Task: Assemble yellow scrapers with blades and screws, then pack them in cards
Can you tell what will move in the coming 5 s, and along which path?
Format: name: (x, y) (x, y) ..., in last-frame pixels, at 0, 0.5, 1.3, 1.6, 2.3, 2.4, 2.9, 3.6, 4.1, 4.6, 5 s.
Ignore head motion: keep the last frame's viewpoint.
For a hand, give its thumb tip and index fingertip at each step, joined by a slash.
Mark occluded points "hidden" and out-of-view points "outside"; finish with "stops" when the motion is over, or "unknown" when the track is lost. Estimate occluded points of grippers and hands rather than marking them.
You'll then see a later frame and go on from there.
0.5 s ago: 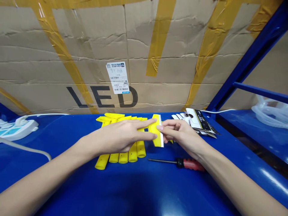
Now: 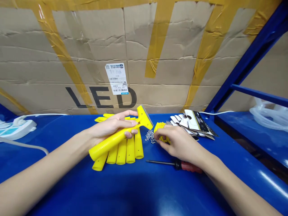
yellow scraper with blade: (124, 134) (118, 134) (119, 135) (120, 138) (120, 140) (120, 140) (118, 133) (119, 137) (125, 145) stops
left hand: (140, 123)/(140, 117) (132, 128)/(134, 122) (136, 128)/(137, 124) (139, 132)/(139, 126) (141, 134)/(139, 126) (140, 134)/(139, 126) (135, 125)/(133, 119) (139, 129)/(137, 122) (147, 135)/(144, 130) (148, 138)/(145, 132) (146, 139)/(145, 131)
right hand: (160, 138)/(156, 141) (162, 146)/(155, 148) (155, 136)/(154, 139) (148, 137)/(149, 139) (147, 138)/(156, 126) (146, 138)/(155, 125) (156, 142)/(155, 141) (153, 135)/(148, 137) (150, 132)/(148, 132) (149, 132)/(150, 132) (148, 135)/(155, 129)

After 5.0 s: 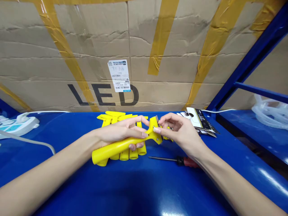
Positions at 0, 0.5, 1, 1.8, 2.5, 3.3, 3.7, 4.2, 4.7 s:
yellow scraper with blade: (129, 142) (129, 145) (130, 143) (129, 142) (129, 145) (130, 144) (129, 138) (126, 134) (124, 133)
red and black screwdriver: (181, 161) (181, 161) (181, 161) (181, 161) (181, 161) (181, 161) (181, 161) (185, 147) (189, 123)
left hand: (151, 135)/(148, 128) (151, 138)/(150, 131) (151, 135)/(148, 129) (150, 134)/(147, 128) (153, 138)/(150, 131) (151, 135)/(150, 130) (149, 131)/(144, 124) (145, 127)/(142, 121) (144, 122)/(140, 119)
right hand: (152, 131)/(159, 126) (153, 132)/(160, 123) (159, 129)/(153, 129) (156, 127)/(153, 128) (153, 134)/(159, 122) (152, 131)/(155, 121) (187, 172)/(184, 154) (191, 157)/(181, 145) (193, 122)/(190, 120)

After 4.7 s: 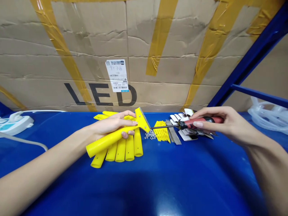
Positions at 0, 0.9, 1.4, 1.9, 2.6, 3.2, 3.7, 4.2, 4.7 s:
yellow scraper with blade: (121, 133) (122, 135) (121, 136) (121, 140) (112, 139) (117, 140) (119, 143) stops
red and black screwdriver: (187, 125) (185, 128) (178, 123) (175, 124) (161, 116) (167, 116) (171, 117) (173, 116) (170, 117)
left hand: (141, 123)/(138, 119) (142, 123)/(136, 120) (141, 119)/(134, 113) (139, 118)/(130, 114) (128, 115)/(117, 113) (135, 116)/(124, 113) (138, 118)/(126, 115) stops
right hand: (191, 123)/(188, 122) (187, 132)/(184, 117) (190, 122)/(184, 121) (190, 114)/(186, 119) (174, 111)/(175, 114) (181, 110)/(184, 108) (186, 107)/(182, 111) (185, 108)/(183, 111) (184, 110)/(179, 110)

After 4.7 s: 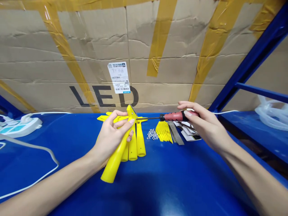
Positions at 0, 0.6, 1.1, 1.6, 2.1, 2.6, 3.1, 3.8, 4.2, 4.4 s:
yellow scraper with blade: (122, 143) (120, 142) (119, 141) (119, 142) (118, 141) (119, 145) (121, 149) (119, 149) (118, 154) (115, 149)
right hand: (184, 110)/(180, 110) (186, 108)/(182, 110) (183, 111)/(181, 110) (183, 112)/(178, 110) (176, 121)/(176, 115) (181, 115)/(184, 113) (184, 115)/(187, 111) (183, 117)/(185, 113) (187, 108)/(185, 107) (185, 112)/(184, 104)

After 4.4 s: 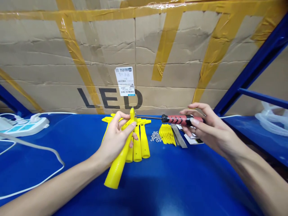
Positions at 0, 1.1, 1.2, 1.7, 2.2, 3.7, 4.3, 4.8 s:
yellow scraper with blade: (124, 149) (127, 149) (126, 147) (126, 149) (125, 147) (127, 151) (126, 150) (120, 143)
left hand: (143, 122)/(130, 121) (144, 122)/(132, 120) (144, 123)/(133, 120) (143, 122)/(132, 120) (145, 123)/(133, 121) (144, 124)/(132, 120) (143, 124)/(132, 120) (141, 119)/(134, 114)
right hand: (191, 116)/(189, 109) (193, 110)/(191, 115) (190, 114)/(189, 112) (192, 111)/(187, 116) (191, 117)/(189, 114) (192, 111)/(189, 116) (184, 121)/(181, 117) (180, 114)/(181, 124)

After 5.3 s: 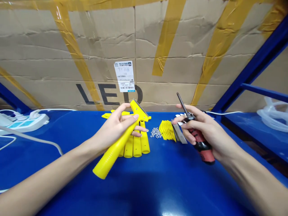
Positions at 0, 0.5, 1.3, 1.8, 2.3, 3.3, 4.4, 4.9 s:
yellow scraper with blade: (122, 138) (124, 140) (130, 136) (148, 135) (150, 136) (146, 127) (140, 108) (141, 107)
red and black screwdriver: (195, 131) (177, 148) (176, 154) (179, 155) stops
printed packaging card: (206, 121) (206, 121) (206, 121) (207, 119) (199, 122) (192, 112) (167, 121) (168, 114)
left hand: (142, 114)/(138, 108) (144, 116)/(139, 109) (151, 117)/(145, 109) (174, 125)/(168, 112) (176, 127)/(171, 117) (163, 117)/(164, 114) (139, 102)/(138, 98) (141, 101)/(140, 100)
right hand: (180, 124)/(175, 106) (161, 136)/(160, 121) (175, 165)/(166, 154) (196, 122)/(193, 114) (199, 131)/(187, 118) (200, 124)/(187, 117) (170, 120)/(180, 125) (167, 125)/(178, 128)

